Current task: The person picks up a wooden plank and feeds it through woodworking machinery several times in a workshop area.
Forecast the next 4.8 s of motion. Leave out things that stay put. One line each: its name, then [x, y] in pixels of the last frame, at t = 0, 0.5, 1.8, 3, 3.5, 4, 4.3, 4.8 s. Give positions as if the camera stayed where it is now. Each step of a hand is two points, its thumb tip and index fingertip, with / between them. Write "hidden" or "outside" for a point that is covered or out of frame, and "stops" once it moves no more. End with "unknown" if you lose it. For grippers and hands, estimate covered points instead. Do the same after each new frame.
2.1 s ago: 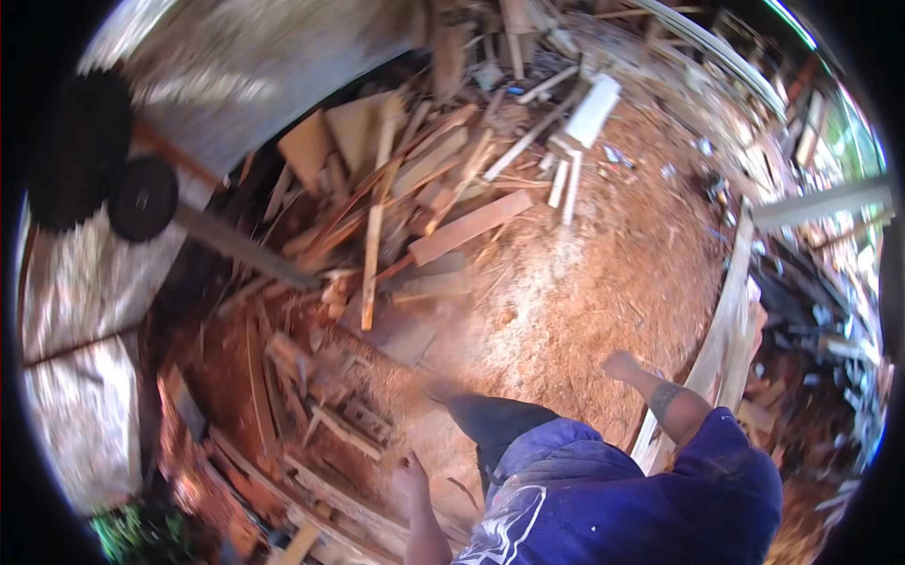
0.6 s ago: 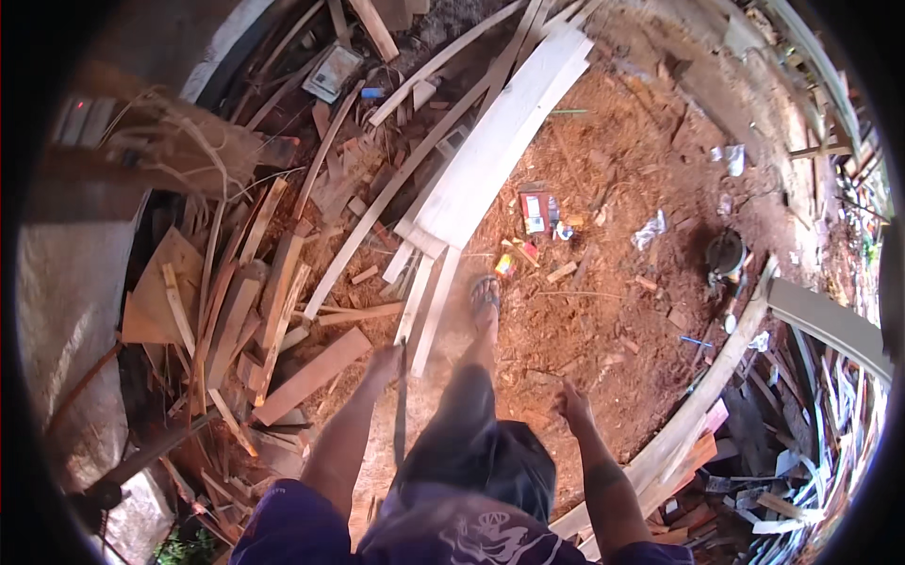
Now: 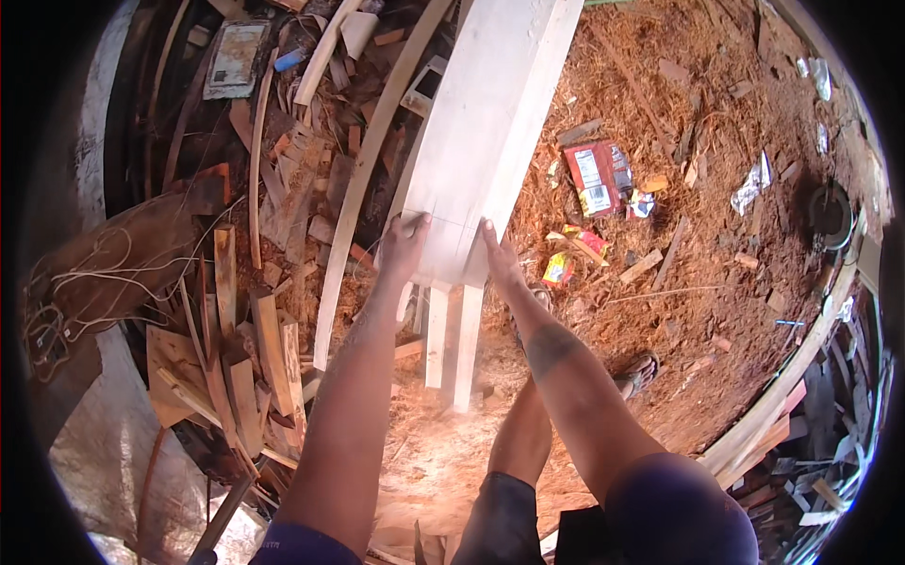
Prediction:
wide pale wooden plank: [495, 85] [633, 144] [824, 198] outside outside outside outside outside
left hand: [417, 217]/[399, 226] [583, 347]/[577, 329] [670, 41]/[687, 56] outside outside outside outside outside
right hand: [475, 227]/[485, 232] [669, 377]/[667, 383] unknown

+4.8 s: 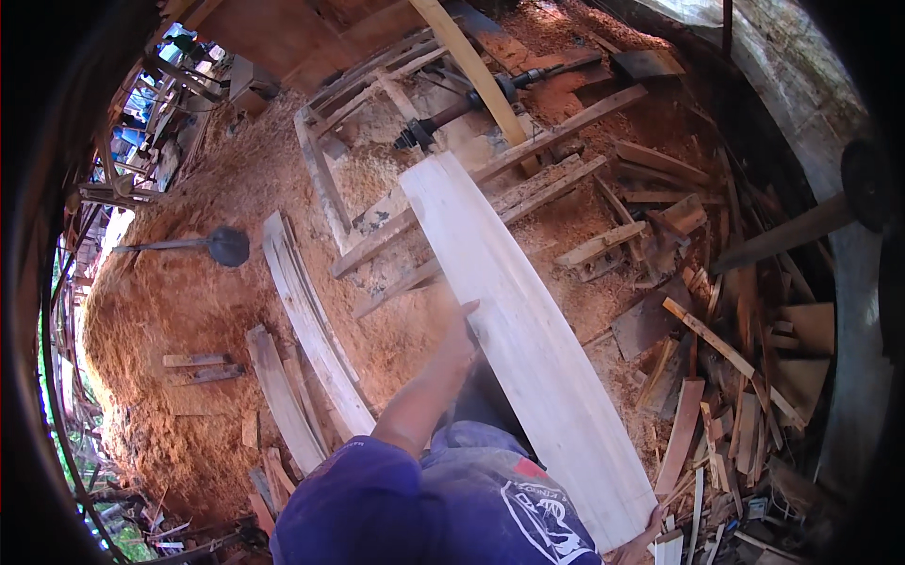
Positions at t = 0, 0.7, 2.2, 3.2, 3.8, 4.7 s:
wide pale wooden plank: [529, 332] [506, 323] [506, 322] [503, 315] stops
left hand: [479, 302]/[488, 301] [455, 290]/[465, 292] [448, 278]/[463, 284] [446, 269]/[456, 272] stops

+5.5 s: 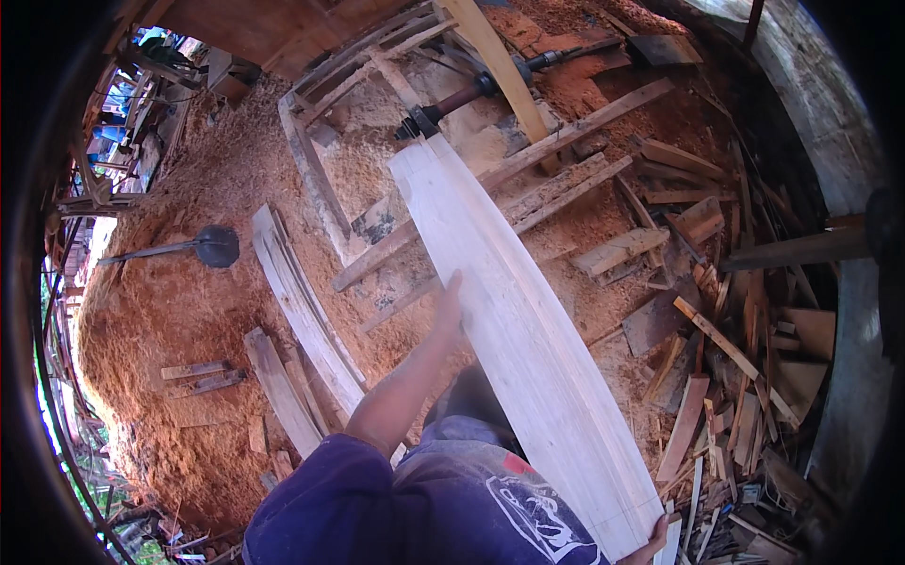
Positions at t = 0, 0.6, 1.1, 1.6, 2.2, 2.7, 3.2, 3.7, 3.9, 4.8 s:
wide pale wooden plank: [525, 328] [524, 324] [526, 323] [524, 318] [524, 313] [525, 315] [521, 314] [531, 323] [538, 341] [569, 356]
left hand: [457, 275]/[468, 275] [453, 265]/[463, 267] [451, 257]/[466, 260] [447, 247]/[463, 253] [444, 245]/[460, 249] unknown
right hand: [661, 519]/[641, 509] [665, 517]/[648, 502] [669, 512]/[651, 501] [674, 508]/[658, 499] [678, 506]/[662, 497] [679, 504]/[664, 495] [675, 503]/[658, 493] [677, 509]/[657, 494] [681, 522]/[665, 511] unknown

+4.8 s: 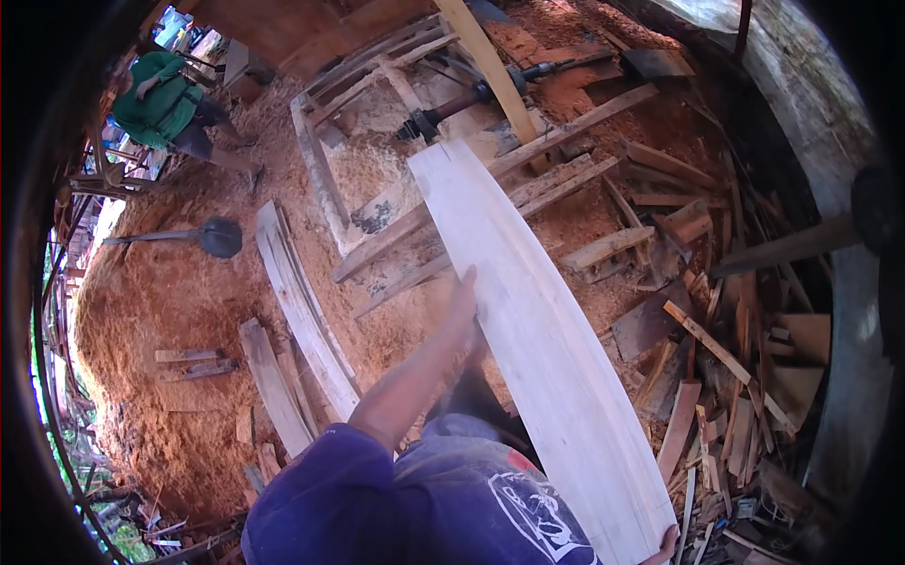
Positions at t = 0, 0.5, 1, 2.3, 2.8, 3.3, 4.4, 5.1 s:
wide pale wooden plank: [549, 336] [547, 331] [548, 329] [545, 321] [543, 318] [543, 315] [537, 307] [533, 302]
left hand: [474, 269]/[480, 271] [472, 264]/[479, 265] [469, 261]/[477, 264] [469, 250]/[481, 257] [469, 249]/[480, 257] [466, 245]/[477, 252] [460, 236]/[472, 243] [456, 230]/[466, 237]

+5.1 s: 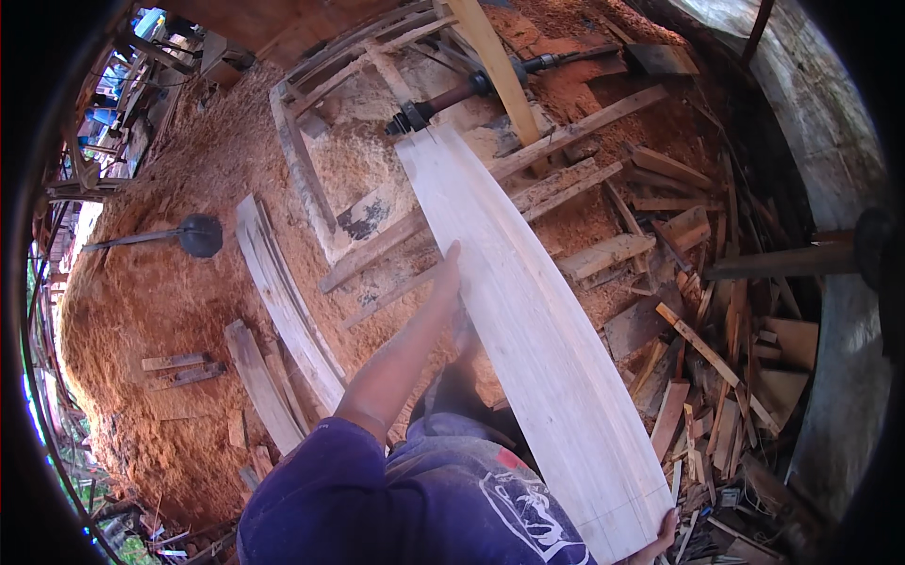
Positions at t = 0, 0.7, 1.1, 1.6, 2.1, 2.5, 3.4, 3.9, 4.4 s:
wide pale wooden plank: [536, 321] [534, 312] [533, 308] [531, 307] [523, 306] [526, 310] [564, 398] [548, 485] [586, 495]
left hand: [456, 245]/[465, 249] [453, 238]/[463, 243] [452, 234]/[461, 240] [452, 232]/[463, 237] [451, 232]/[463, 238] [449, 231]/[460, 237] [502, 312]/[516, 313] [484, 338]/[499, 335] [561, 494]/[579, 439]

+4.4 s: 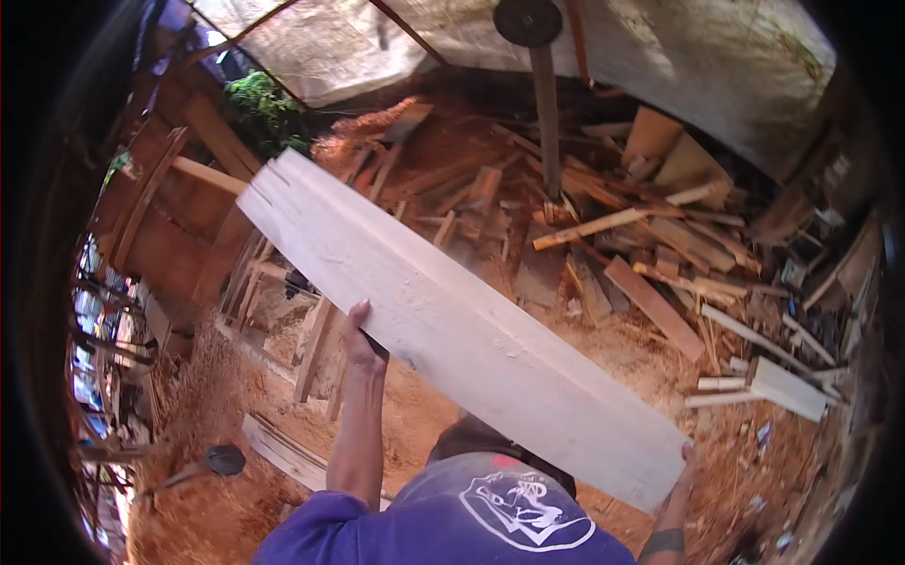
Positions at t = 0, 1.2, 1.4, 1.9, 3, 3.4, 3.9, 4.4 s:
wide pale wooden plank: [460, 332] [499, 344] [447, 386] [385, 341] [405, 334] [396, 328] [420, 348] [394, 330]
left hand: [363, 305]/[370, 287] [504, 339]/[507, 304] [493, 339]/[489, 317] [487, 334]/[491, 329] [341, 328]/[360, 327] [339, 332]/[352, 338] [342, 339]/[352, 346] [338, 336]/[348, 344]
right hand: [690, 445]/[672, 439] [623, 332]/[616, 315] [695, 362]/[669, 354] [680, 346]/[674, 353] [620, 333]/[622, 349] [593, 325]/[603, 342] unknown

